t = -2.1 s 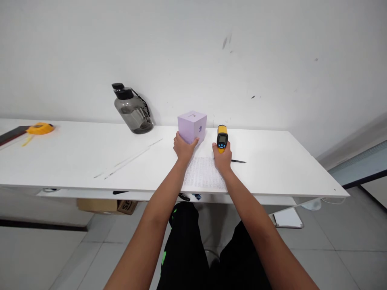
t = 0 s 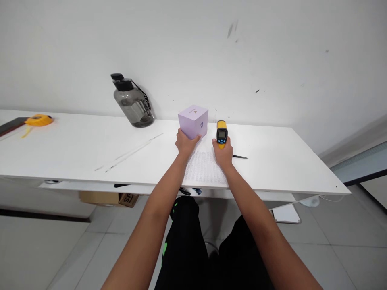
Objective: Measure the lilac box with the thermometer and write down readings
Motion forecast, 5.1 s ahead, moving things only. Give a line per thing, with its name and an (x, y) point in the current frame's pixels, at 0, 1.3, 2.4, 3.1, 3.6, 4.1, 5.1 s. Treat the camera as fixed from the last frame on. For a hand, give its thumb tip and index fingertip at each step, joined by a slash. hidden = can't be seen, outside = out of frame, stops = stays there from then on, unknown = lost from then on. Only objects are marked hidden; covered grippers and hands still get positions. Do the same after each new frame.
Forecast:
left hand: (199, 136)/(184, 128) (199, 136)/(184, 128) (199, 136)/(184, 128) (209, 170)/(201, 159) unknown
right hand: (212, 139)/(218, 138) (212, 139)/(217, 139) (219, 139)/(226, 129) (231, 146)/(234, 137) stops

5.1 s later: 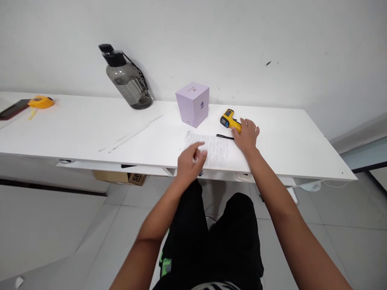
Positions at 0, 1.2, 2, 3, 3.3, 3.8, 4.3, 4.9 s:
black pen: (227, 137) (244, 144) (245, 143) (245, 143) (244, 142) (244, 142) (251, 146) (221, 135)
left hand: (207, 153)/(206, 148) (224, 149)/(220, 139) (224, 149)/(220, 139) (222, 147)/(219, 138) (223, 147)/(219, 138) (223, 147)/(219, 138) (221, 147)/(219, 138) (207, 123)/(197, 110)
right hand: (235, 128)/(238, 119) (224, 141)/(230, 153) (225, 143)/(229, 153) (226, 142)/(230, 153) (225, 142)/(230, 153) (225, 141)/(231, 153) (234, 136)/(230, 145) (232, 136)/(228, 128)

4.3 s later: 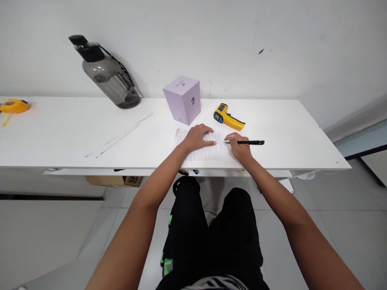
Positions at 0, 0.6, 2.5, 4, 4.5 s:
lilac box: (182, 99) (182, 99) (187, 103) (190, 103) (185, 98)
yellow infrared thermometer: (227, 117) (227, 117) (211, 110) (219, 106) (227, 111)
black pen: (245, 143) (213, 132) (195, 121) stops
left hand: (216, 144)/(212, 134) (199, 120)/(188, 107) (193, 116)/(175, 104) (197, 119)/(177, 104) (197, 119)/(167, 103)
right hand: (227, 133)/(224, 142) (226, 132)/(222, 124) (204, 118)/(209, 115) (213, 115)/(221, 103) (227, 118)/(231, 110)

